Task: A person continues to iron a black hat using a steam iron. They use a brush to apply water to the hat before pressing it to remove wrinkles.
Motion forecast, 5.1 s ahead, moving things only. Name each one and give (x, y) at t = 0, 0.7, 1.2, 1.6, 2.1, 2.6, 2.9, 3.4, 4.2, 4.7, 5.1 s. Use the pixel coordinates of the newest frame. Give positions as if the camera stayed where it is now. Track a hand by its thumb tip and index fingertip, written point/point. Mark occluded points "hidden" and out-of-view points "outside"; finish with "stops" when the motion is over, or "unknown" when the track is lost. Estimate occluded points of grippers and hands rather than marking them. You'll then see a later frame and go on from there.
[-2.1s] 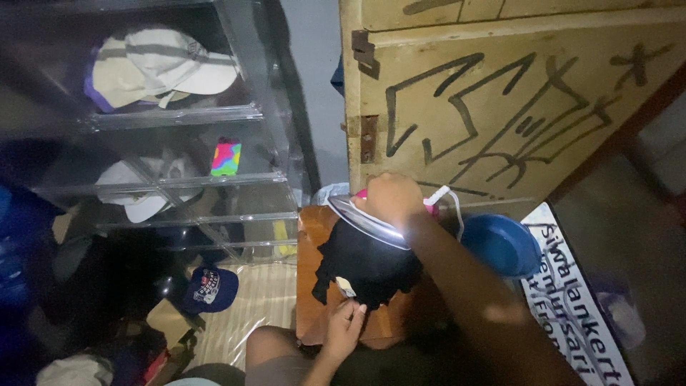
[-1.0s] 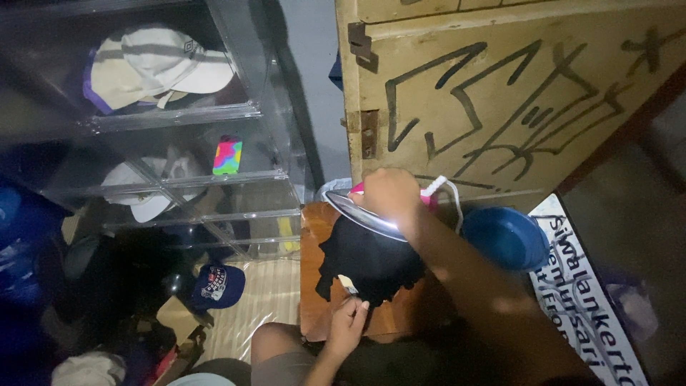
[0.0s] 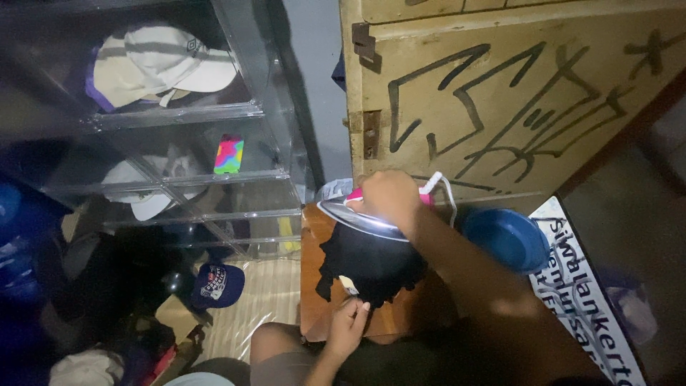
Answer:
pink and white iron: (370, 212) (368, 210) (371, 210) (384, 206) (398, 222) (413, 230) (412, 227) (426, 251) (367, 273) (422, 254) (366, 269)
black cloth: (370, 262) (369, 261) (370, 260) (367, 256) (367, 254) (372, 249) (367, 245) (367, 241) (377, 222) (373, 236) (377, 223)
left hand: (365, 304)/(360, 319) (365, 304)/(363, 318) (364, 304)/(360, 317) (365, 303)/(361, 316) (365, 300)/(362, 315) (328, 251)/(338, 266) (326, 252)/(332, 261) (327, 250)/(334, 259) (337, 264)/(332, 260) (334, 257)/(337, 268) (328, 257)/(333, 265)
right hand: (347, 205)/(369, 191) (344, 208)/(371, 197) (345, 201)/(374, 192) (359, 186)/(381, 183) (385, 201)/(412, 207) (396, 208)/(427, 215) (395, 206)/(423, 221) (416, 235)/(435, 235) (344, 287)/(363, 264) (413, 255)/(430, 246) (342, 276)/(351, 254)

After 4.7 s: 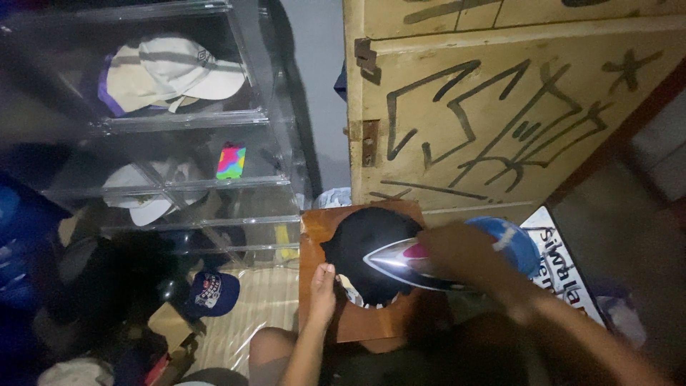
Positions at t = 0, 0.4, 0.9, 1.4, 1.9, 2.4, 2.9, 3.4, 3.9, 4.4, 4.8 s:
pink and white iron: (416, 263) (363, 277) (415, 269) (357, 279) (415, 277) (401, 224) (411, 248) (406, 250) (391, 231) (416, 270) (381, 228)
black cloth: (369, 247) (372, 234) (368, 250) (375, 234) (367, 248) (367, 256) (363, 257) (363, 264) (365, 271) (361, 268) (366, 273)
left hand: (331, 266)/(333, 278) (325, 266)/(330, 275) (327, 268)/(331, 276) (327, 267)/(333, 261) (333, 270)/(337, 281) (331, 269)/(336, 281) (320, 245)/(319, 247) (345, 225)/(342, 234) (339, 234)/(340, 242) (336, 234)/(336, 243) (332, 237)/(334, 244)
right hand: (408, 263)/(424, 255) (340, 283)/(348, 261) (411, 272)/(425, 259) (333, 287)/(343, 268) (411, 276)/(423, 270) (387, 199)/(406, 201) (404, 222)/(422, 221) (399, 223)/(416, 227) (385, 195)/(395, 205) (408, 244)/(421, 249) (371, 198)/(381, 205)

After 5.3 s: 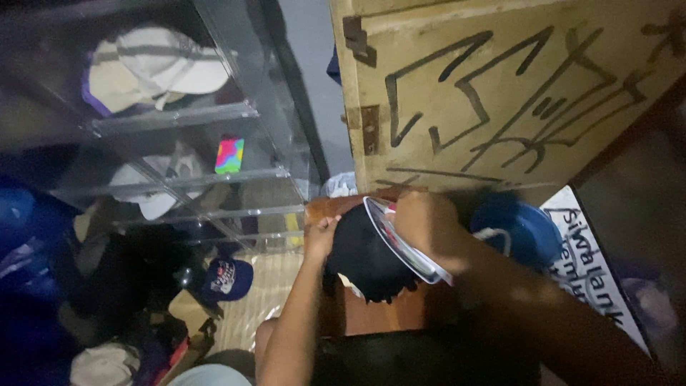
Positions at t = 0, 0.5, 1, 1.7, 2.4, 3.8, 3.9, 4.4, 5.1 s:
pink and white iron: (405, 237) (392, 204) (423, 234) (394, 207) (390, 204) (593, 237) (595, 242) (569, 227) (441, 202)
black cloth: (367, 253) (372, 254) (370, 249) (369, 254) (371, 254) (393, 244) (396, 245) (367, 256) (356, 246)
left hand: (336, 218)/(337, 226) (338, 215)/(339, 224) (337, 215)/(338, 225) (335, 212)/(336, 221) (337, 214)/(338, 222) (431, 288)/(409, 245) (420, 284)/(408, 241) (321, 286)/(299, 255) (320, 265)/(295, 243)
right hand: (399, 203)/(410, 215) (374, 170)/(390, 178) (408, 209)/(423, 213) (372, 179)/(388, 181) (356, 182)/(371, 179) (543, 230)/(567, 231) (543, 234)/(571, 238) (512, 230)/(526, 231) (428, 209)/(438, 209)

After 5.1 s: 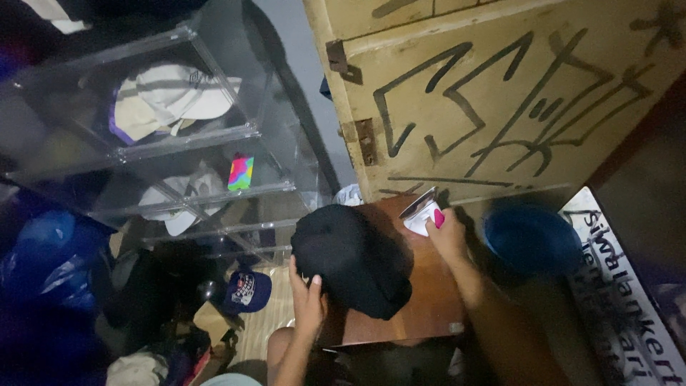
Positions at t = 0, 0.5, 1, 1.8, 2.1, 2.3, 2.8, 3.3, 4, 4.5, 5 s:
pink and white iron: (422, 214) (400, 216) stops
black cloth: (349, 259) (351, 257) (353, 260) (363, 267) (364, 271) (364, 269) (362, 255) (341, 254) (401, 261) (437, 222) (384, 235)
left hand: (315, 278)/(292, 258) (340, 300)/(313, 286) (361, 311)/(361, 303) (381, 353)/(376, 336) (378, 354)/(361, 356) (373, 344)/(360, 311) (360, 279)/(353, 274) (352, 289)/(356, 282) (351, 273)/(356, 254) (241, 232)/(252, 232) (191, 215)/(200, 210)
right hand: (428, 220)/(439, 219) (433, 260)/(443, 245) (400, 272)/(406, 274) (391, 351)/(394, 319) (420, 330)/(411, 313) (441, 316)/(434, 294) (428, 275)/(414, 259) (380, 285)/(370, 262) (456, 265)/(443, 246) (607, 172)/(599, 155) (502, 116)/(515, 132)

